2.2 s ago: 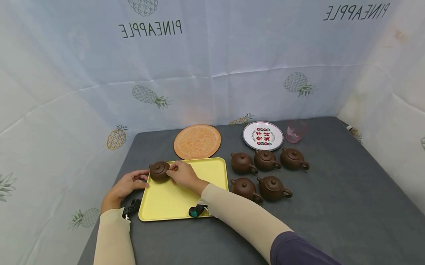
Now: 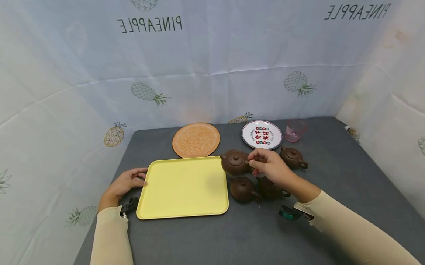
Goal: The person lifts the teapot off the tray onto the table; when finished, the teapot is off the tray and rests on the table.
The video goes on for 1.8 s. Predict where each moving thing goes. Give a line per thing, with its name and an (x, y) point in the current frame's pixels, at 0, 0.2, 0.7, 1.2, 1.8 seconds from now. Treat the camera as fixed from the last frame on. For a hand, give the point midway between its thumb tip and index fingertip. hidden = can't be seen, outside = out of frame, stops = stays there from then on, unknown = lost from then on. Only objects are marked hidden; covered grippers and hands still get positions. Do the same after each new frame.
brown clay teapot: (236, 163) (248, 163) (277, 169) (295, 177) (298, 181)
right hand: (249, 162) (263, 164) (295, 171) (314, 182) (316, 187)

